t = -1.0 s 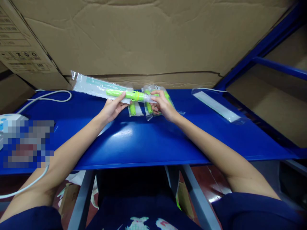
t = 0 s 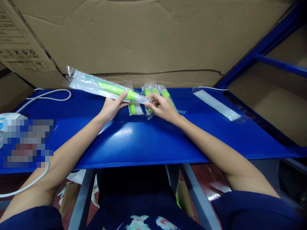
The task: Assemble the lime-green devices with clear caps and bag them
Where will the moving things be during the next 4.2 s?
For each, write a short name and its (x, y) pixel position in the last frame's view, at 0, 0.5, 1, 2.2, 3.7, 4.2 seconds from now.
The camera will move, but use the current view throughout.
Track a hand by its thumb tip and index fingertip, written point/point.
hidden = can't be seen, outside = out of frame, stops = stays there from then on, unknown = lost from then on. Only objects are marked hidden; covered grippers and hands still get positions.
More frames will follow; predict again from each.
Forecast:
lime-green device with clear cap: (123, 93) (121, 94) (120, 92) (119, 89) (125, 84) (131, 89)
clear bag with white and teal card: (106, 88) (111, 89) (114, 89) (117, 88) (122, 79) (129, 87)
left hand: (128, 91)/(126, 91) (133, 96)/(132, 96) (138, 100)/(136, 100) (131, 97)/(131, 98) (144, 114)/(139, 101) (145, 119)/(140, 108)
right hand: (142, 103)/(144, 101) (141, 105)/(147, 100) (137, 110)/(145, 108) (147, 103)/(142, 98) (141, 104)/(144, 102) (142, 105)/(144, 117)

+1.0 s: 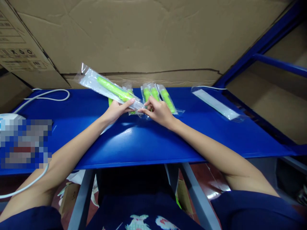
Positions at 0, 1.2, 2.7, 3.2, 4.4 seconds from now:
lime-green device with clear cap: (118, 92) (117, 89) (124, 83) (129, 88) (137, 106)
clear bag with white and teal card: (112, 89) (116, 88) (121, 79) (127, 86) (135, 107)
left hand: (136, 100)/(134, 99) (129, 97)/(130, 97) (142, 114)/(137, 101) (144, 119)/(139, 107) (133, 106)/(135, 103)
right hand: (136, 110)/(144, 108) (146, 103)/(141, 98) (140, 103)/(143, 102) (140, 104)/(143, 117) (157, 81)/(153, 92)

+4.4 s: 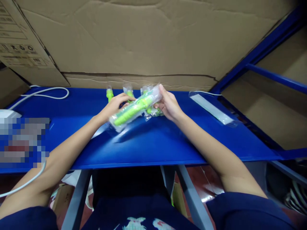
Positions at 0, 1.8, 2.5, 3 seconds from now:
lime-green device with clear cap: (137, 107) (138, 100) stops
clear bag with white and teal card: (135, 109) (138, 102) stops
clear bag with white card: (212, 109) (212, 109) (211, 108) (203, 95)
lime-green device with clear cap: (110, 95) (110, 95) (108, 99) (101, 98)
bagged lime-green device: (130, 97) (126, 102) stops
left hand: (133, 107)/(135, 104) (113, 99)/(107, 91) (110, 102)/(105, 93) (109, 100)/(104, 91)
right hand: (158, 84)/(153, 94) (185, 94)/(188, 92) (191, 99)/(199, 99) (194, 90)/(193, 87)

